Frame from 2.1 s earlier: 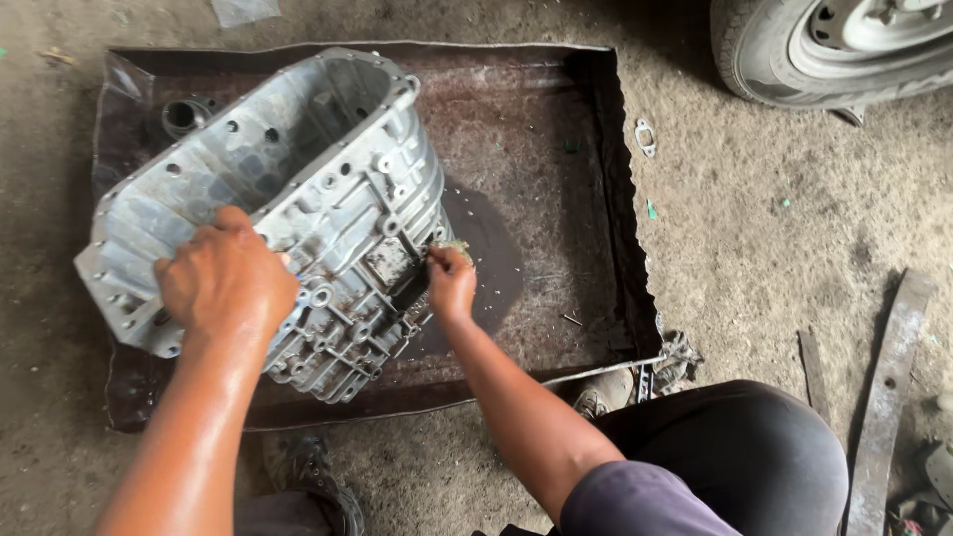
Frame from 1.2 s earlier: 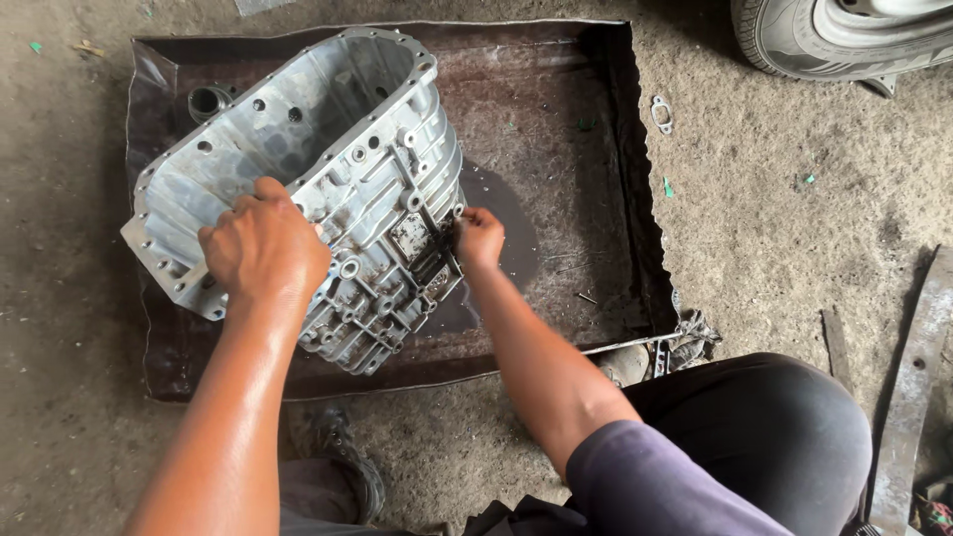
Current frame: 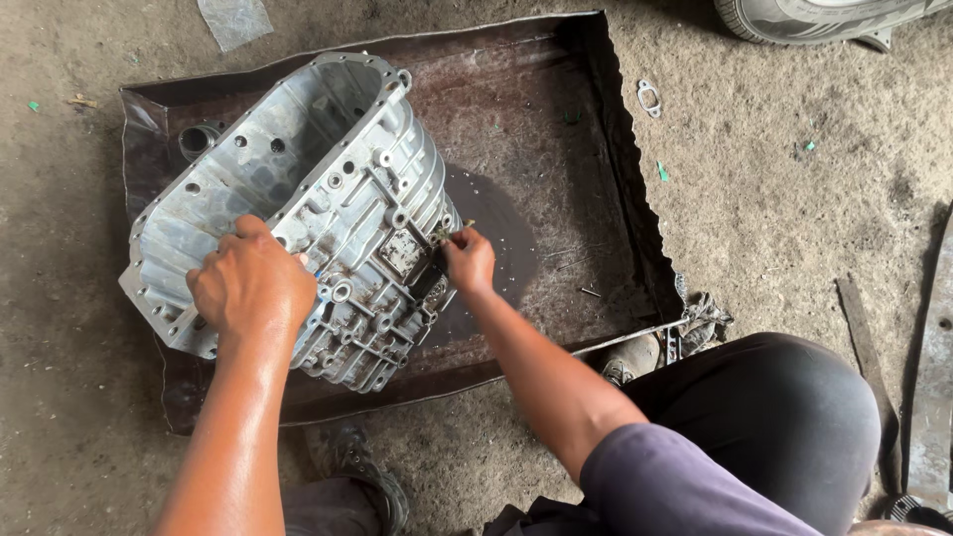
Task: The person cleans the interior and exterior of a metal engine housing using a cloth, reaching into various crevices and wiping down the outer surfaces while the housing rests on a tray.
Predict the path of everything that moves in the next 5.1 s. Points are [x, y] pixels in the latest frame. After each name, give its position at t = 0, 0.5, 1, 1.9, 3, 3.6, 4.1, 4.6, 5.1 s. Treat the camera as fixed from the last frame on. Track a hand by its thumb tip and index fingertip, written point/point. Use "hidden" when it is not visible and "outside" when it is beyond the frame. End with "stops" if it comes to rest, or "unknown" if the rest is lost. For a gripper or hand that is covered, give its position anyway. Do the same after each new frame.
silver metal engine housing: [310, 219] [316, 215] [312, 216] [314, 213] [319, 214] [314, 226] [305, 225] [299, 231] [293, 241]
dirty olive cloth: [444, 253] [459, 258] [442, 261] [455, 250] [466, 257] [438, 265] [446, 257] [451, 271] [452, 264]
left hand: [299, 262]/[245, 242] [302, 259]/[249, 239] [298, 262]/[241, 243] [296, 260]/[242, 241] [301, 261]/[247, 241] [299, 266]/[248, 245] [286, 271]/[249, 243] [280, 273]/[246, 246] [273, 269]/[246, 246]
right hand: [443, 241]/[451, 240] [453, 224]/[458, 220] [446, 240]/[449, 238] [443, 252]/[442, 245] [435, 233]/[433, 231] [443, 236]/[443, 237] [442, 245]/[445, 236] [447, 234]/[449, 234] [447, 232]/[448, 237]

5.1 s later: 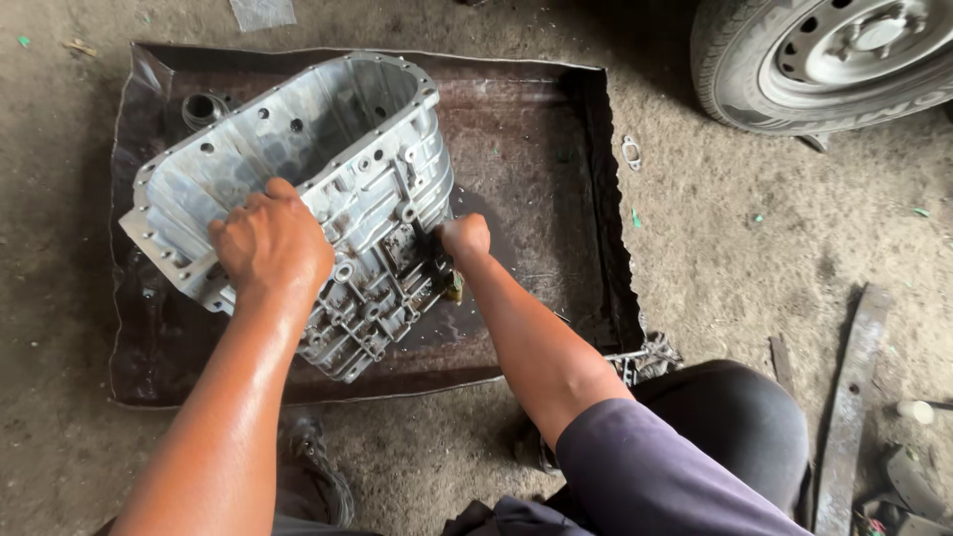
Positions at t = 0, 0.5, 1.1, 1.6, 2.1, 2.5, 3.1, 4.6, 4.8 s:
silver metal engine housing: [319, 205] [314, 208] [319, 206] [329, 202] [340, 202] [347, 195] [350, 197] [342, 200] [336, 205]
dirty olive cloth: [445, 264] [440, 269] [434, 272] [442, 271] [471, 300] [487, 308] [482, 313] [483, 264] [483, 283]
left hand: [296, 228]/[272, 203] [298, 230]/[274, 205] [300, 230]/[275, 205] [310, 235]/[281, 206] [319, 236]/[271, 209] [312, 232]/[262, 208] [305, 233]/[256, 213] [323, 236]/[279, 214] [314, 236]/[268, 211]
right hand: [444, 232]/[444, 237] [443, 232]/[439, 233] [443, 232]/[439, 232] [440, 230]/[438, 233] [484, 286]/[484, 291] [479, 338]/[478, 336] [487, 338]/[479, 331] [485, 270]/[492, 264] [491, 319]/[485, 291]

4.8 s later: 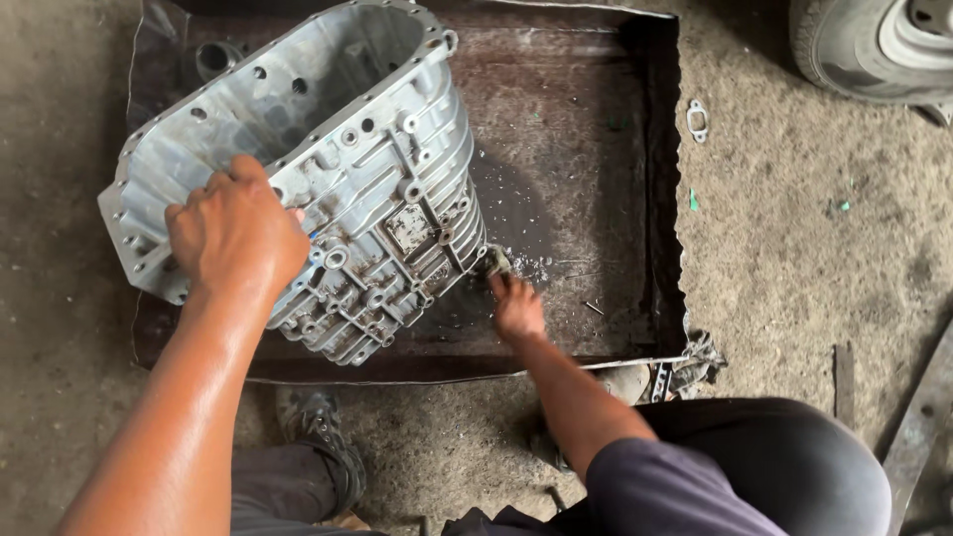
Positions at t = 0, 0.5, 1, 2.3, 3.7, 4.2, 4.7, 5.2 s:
silver metal engine housing: [322, 179] [312, 178] [308, 182] [296, 195] [290, 201] stops
dirty olive cloth: [496, 266] [485, 281] [487, 271] [479, 254] [467, 282] [479, 269] [463, 292] [467, 266]
left hand: [294, 213]/[242, 182] [283, 211]/[238, 176] [273, 218]/[237, 176] [287, 199]/[270, 189] [288, 210]/[269, 198] [286, 212]/[269, 203] [289, 211]/[271, 196] [286, 202]/[273, 192]
right hand: [500, 306]/[498, 275] [504, 291]/[497, 253] [511, 239]/[507, 245] [489, 235]/[484, 227] [473, 260]/[476, 243] [483, 245]/[484, 233] [470, 259]/[470, 245] [472, 238]/[489, 222]

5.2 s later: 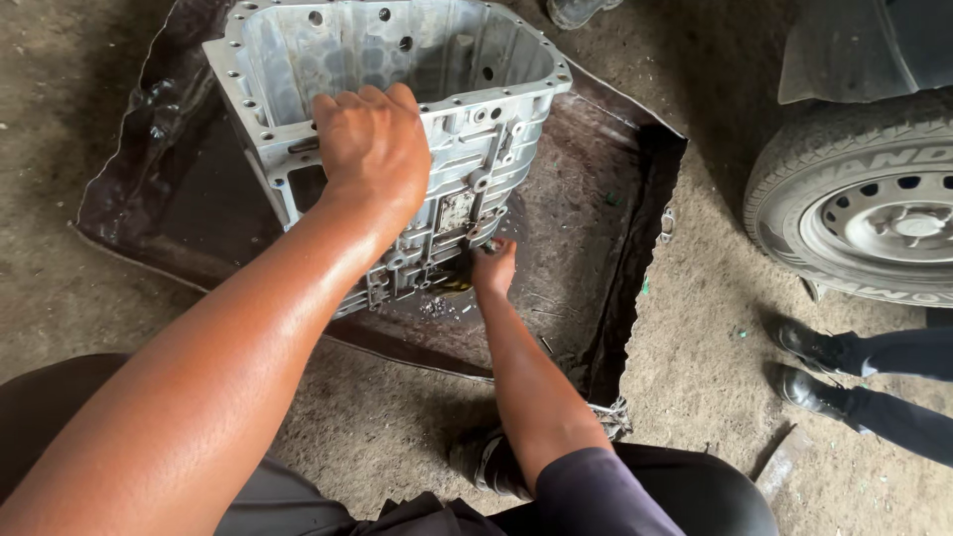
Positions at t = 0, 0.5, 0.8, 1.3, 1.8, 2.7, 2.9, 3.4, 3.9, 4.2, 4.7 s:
silver metal engine housing: [390, 140] [393, 138] [395, 141] [386, 141] [391, 145] [434, 132] [430, 126] [436, 123] [441, 127] stops
dirty olive cloth: [460, 272] [451, 288] [463, 276] [457, 290] [467, 277] [499, 270] [499, 238] [484, 253] [474, 266] stops
left hand: [393, 137]/[385, 123] [396, 137]/[388, 122] [395, 137]/[385, 121] [392, 139]/[382, 123] [393, 138]/[383, 123] [396, 152]/[381, 101] [391, 155]/[376, 98] [397, 153]/[388, 101] stops
right hand: [476, 250]/[495, 243] [476, 256]/[480, 260] [487, 253]/[490, 247] [476, 257]/[481, 256] [503, 253]/[496, 250] [513, 265]/[510, 259] [497, 237]/[503, 222] [487, 263]/[497, 252] [492, 260]/[506, 242] [471, 270]/[481, 258] [491, 260]/[492, 250]

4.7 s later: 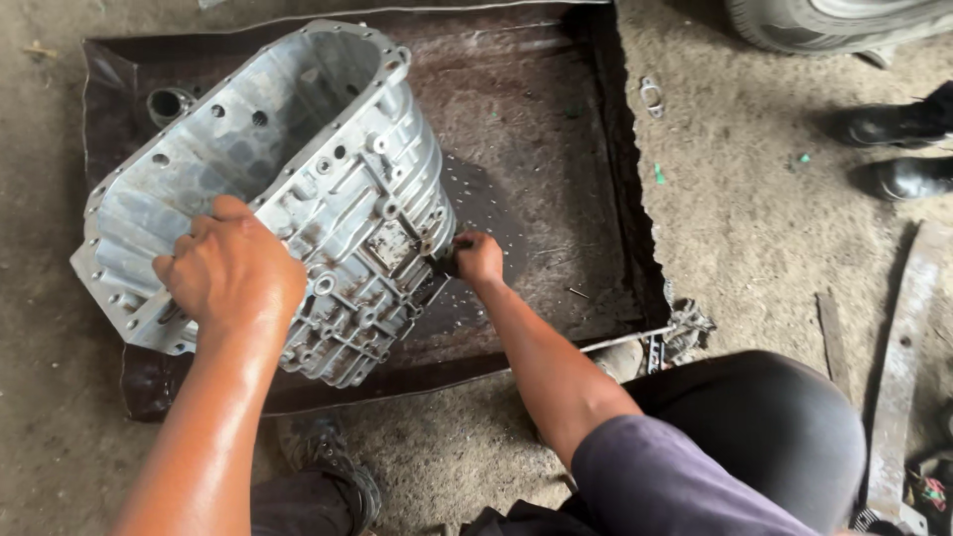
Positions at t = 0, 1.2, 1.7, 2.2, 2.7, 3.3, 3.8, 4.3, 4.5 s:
silver metal engine housing: [293, 203] [272, 211] [263, 220] [255, 224] stops
left hand: [269, 257]/[222, 219] [257, 259]/[224, 231] [256, 252]/[225, 230] [257, 266]/[230, 237] [253, 246]/[232, 229] [255, 251]/[231, 238] [259, 255]/[236, 234] [261, 260]/[232, 232] [256, 255]/[227, 231]
right hand: [461, 250]/[459, 239] [448, 260]/[452, 244] [461, 253]/[460, 239] [451, 249]/[453, 240] [466, 234]/[469, 228] [442, 271]/[443, 261] [463, 254]/[461, 244] [445, 265]/[446, 256] [449, 259]/[448, 251]

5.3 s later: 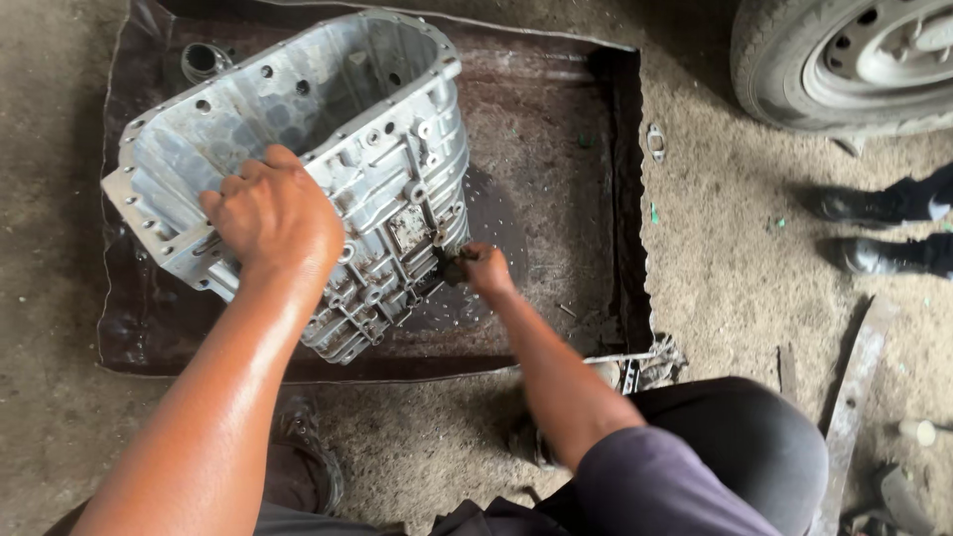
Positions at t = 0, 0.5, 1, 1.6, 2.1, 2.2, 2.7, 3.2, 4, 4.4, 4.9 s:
silver metal engine housing: [316, 176] [335, 176] [328, 177] [338, 210] [336, 191] [349, 211] [363, 228] [366, 217] [340, 187] [347, 173] [353, 172]
dirty olive cloth: [454, 266] [510, 289] [469, 307] [469, 301] [468, 294] [468, 294] [468, 294] [477, 295] [468, 300] [484, 301] [485, 277]
left hand: [300, 205]/[274, 174] [306, 209]/[266, 173] [317, 191]/[307, 184] [398, 240]/[371, 212] [402, 225]/[396, 217] [396, 247]/[390, 225] [402, 251]/[373, 232] [371, 231]/[345, 213] [325, 203]/[296, 210] [332, 209]/[297, 215] [336, 212]/[302, 216]
right hand: [464, 261]/[460, 251] [500, 301]/[507, 285] [470, 314]/[474, 307] [476, 287]/[477, 289] [472, 299]/[471, 298] [474, 300]/[472, 299] [464, 303]/[462, 307] [482, 332]/[482, 329] [475, 318]/[475, 315] [476, 321]/[475, 312] [472, 295]/[473, 282]

